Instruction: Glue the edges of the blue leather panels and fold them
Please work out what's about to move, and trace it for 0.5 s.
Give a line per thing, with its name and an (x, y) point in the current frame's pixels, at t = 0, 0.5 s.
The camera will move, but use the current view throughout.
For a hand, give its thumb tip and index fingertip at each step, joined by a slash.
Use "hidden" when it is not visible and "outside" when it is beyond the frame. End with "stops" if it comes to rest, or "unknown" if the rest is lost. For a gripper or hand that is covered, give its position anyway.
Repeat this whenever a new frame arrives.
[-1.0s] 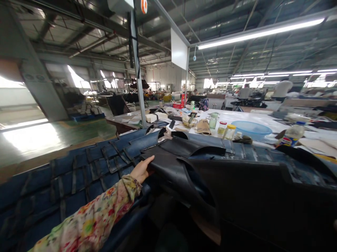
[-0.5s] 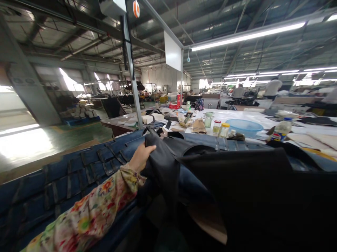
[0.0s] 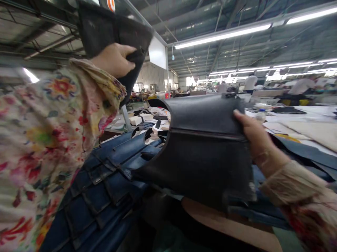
black leather panel with seam: (115, 39) (164, 152)
black leather panel with seam: (203, 146) (199, 173)
left hand: (133, 63)/(137, 59) (166, 175)/(178, 171)
right hand: (241, 116)/(227, 123) (217, 154)/(215, 149)

